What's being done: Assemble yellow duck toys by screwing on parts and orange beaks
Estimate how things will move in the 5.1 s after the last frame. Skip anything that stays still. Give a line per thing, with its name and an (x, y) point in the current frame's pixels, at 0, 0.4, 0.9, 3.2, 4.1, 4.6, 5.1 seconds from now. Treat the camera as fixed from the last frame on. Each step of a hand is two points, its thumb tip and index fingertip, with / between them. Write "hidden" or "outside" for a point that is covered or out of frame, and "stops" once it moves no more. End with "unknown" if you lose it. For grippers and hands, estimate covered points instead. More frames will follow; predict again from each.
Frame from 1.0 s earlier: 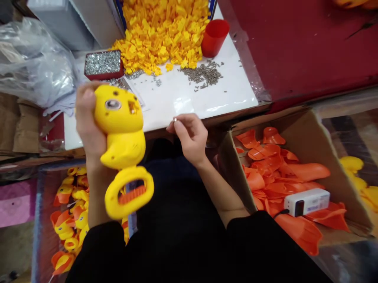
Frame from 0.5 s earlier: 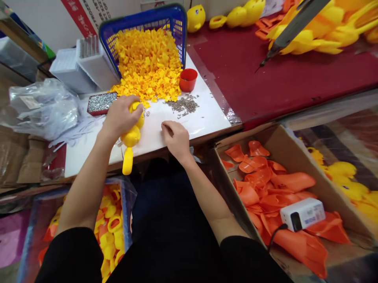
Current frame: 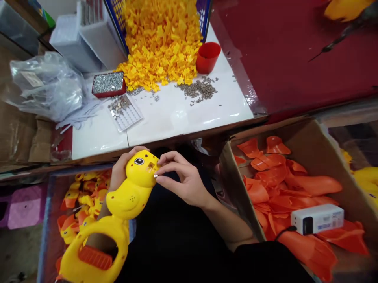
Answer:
yellow duck toy with ring handle: (123, 204) (141, 208) (136, 209) (137, 175) (130, 196) (125, 202) (137, 204)
left hand: (136, 151)/(145, 152) (152, 163)/(154, 164) (142, 168)/(148, 169) (118, 161)/(130, 158) (105, 175)/(118, 170) (91, 172)/(104, 165) (106, 179)/(114, 170)
right hand: (156, 179)/(156, 179) (160, 180)/(161, 182) (155, 163)/(157, 163) (127, 179)/(129, 177) (132, 109)/(128, 112) (107, 167)/(108, 171) (133, 176)/(131, 177)

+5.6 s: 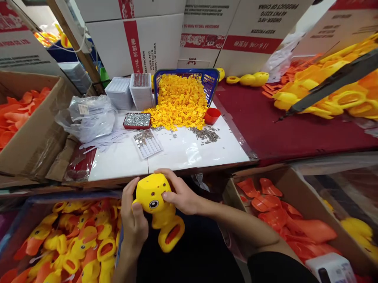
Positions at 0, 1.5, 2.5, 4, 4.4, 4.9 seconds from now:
yellow duck toy with ring handle: (159, 208) (175, 167) (183, 180) (181, 179) (183, 180) (185, 180)
right hand: (159, 196)/(153, 175) (193, 150)/(190, 149) (205, 148)/(202, 147) (186, 163)/(179, 159) (209, 145)/(206, 143) (214, 138)/(211, 141)

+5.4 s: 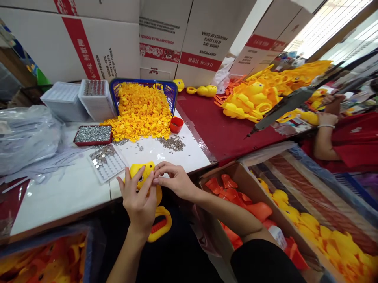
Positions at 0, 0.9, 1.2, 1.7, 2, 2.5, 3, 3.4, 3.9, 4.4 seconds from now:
yellow duck toy with ring handle: (153, 197) (151, 192) (148, 189) (175, 185) (175, 184) stops
grey electric screwdriver: (283, 108) (283, 108) (283, 108) (278, 100) (292, 122) (280, 127) (274, 123) (273, 129) (263, 129) (251, 123)
left hand: (151, 179)/(155, 171) (152, 173)/(152, 168) (150, 170)/(150, 168) (183, 165)/(185, 166) (185, 164)/(185, 166) (185, 164)/(186, 166) (185, 165)/(187, 167) (185, 165)/(184, 158) stops
right hand: (151, 181)/(154, 179) (152, 171)/(150, 153) (194, 136)/(195, 131) (256, 106)/(259, 108) (250, 129)/(229, 131) (236, 134)/(220, 135) (231, 132)/(222, 133) (234, 132)/(223, 135) (225, 126)/(213, 136) (207, 143)/(202, 138)

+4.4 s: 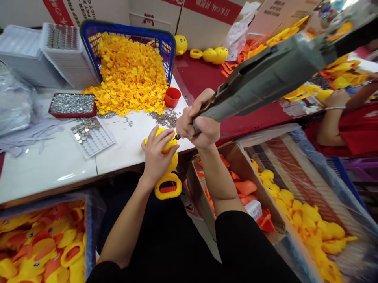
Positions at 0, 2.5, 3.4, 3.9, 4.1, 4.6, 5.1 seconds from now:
yellow duck toy with ring handle: (169, 163) (136, 213) (111, 209) (119, 210) (123, 212) (127, 207) (111, 203)
grey electric screwdriver: (260, 83) hidden hidden (237, 80) stops
orange scoop-shaped lower beak: hidden hidden (112, 182) (135, 185) (137, 190) (142, 194) (147, 182)
left hand: (178, 143)/(176, 136) (128, 197)/(131, 172) (77, 191)/(85, 165) (126, 191)/(115, 165) (130, 192)/(122, 169) (140, 195)/(131, 174) (132, 199)/(131, 194)

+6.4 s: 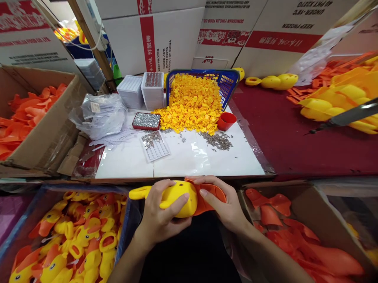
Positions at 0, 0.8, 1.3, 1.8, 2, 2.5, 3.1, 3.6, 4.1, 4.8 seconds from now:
yellow duck toy with ring handle: (171, 197) (171, 182) (194, 163) (191, 167) (190, 166) (190, 168) (186, 193) (187, 196) (184, 192) (186, 195)
orange scoop-shaped lower beak: (208, 197) (184, 154) (215, 133) (205, 135) (206, 135) (205, 135) (184, 162) (182, 163) (185, 161) (181, 160)
orange upper beak: hidden hidden hidden hidden outside (107, 158) (172, 176) (177, 195) (171, 165) (168, 171)
left hand: (185, 205)/(187, 195) (179, 206)/(156, 166) (27, 135)/(28, 128) (33, 122)/(24, 129) outside (99, 150)/(116, 143) (173, 167)/(179, 166) (168, 203)/(187, 164) (167, 167)/(155, 145) (173, 176)/(156, 162)
right hand: (200, 188)/(194, 182) (187, 182)/(166, 163) (217, 140)/(198, 136) (205, 144)/(193, 142) (206, 144)/(193, 142) (203, 148)/(192, 144) (185, 180)/(176, 164) (184, 180)/(177, 164) (187, 176)/(179, 163) (187, 177)/(177, 166)

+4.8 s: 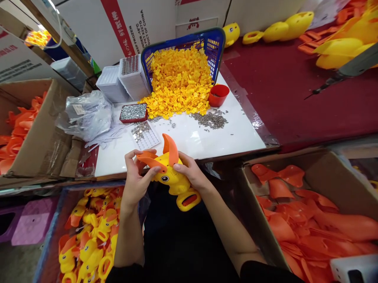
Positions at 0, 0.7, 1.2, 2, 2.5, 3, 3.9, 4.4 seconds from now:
yellow duck toy with ring handle: (177, 182) (175, 181) (180, 182) (178, 184) (171, 190) (179, 162) (182, 148) (182, 148)
grey electric screwdriver: (354, 67) (354, 67) (354, 67) (354, 67) (354, 67) (354, 67) outside outside
orange scoop-shaped lower beak: (171, 149) (175, 150) (186, 144) (191, 147) (216, 162) (211, 141) (206, 122) (206, 122)
orange upper beak: (151, 162) (153, 160) (171, 156) (175, 156) (202, 192) (220, 158) (217, 135) (217, 135)
left hand: (159, 166)/(141, 155) (166, 171)/(144, 153) (153, 188)/(152, 181) (163, 187)/(164, 175) (183, 195)/(169, 176) (193, 161)/(210, 147) (169, 130)/(167, 130) (165, 127)/(165, 130)
right hand: (172, 165)/(165, 155) (173, 168)/(167, 154) (191, 159)/(178, 158) (192, 163)/(179, 159) (215, 173)/(205, 161) outside (358, 63)/(313, 84) (346, 54)/(335, 89)

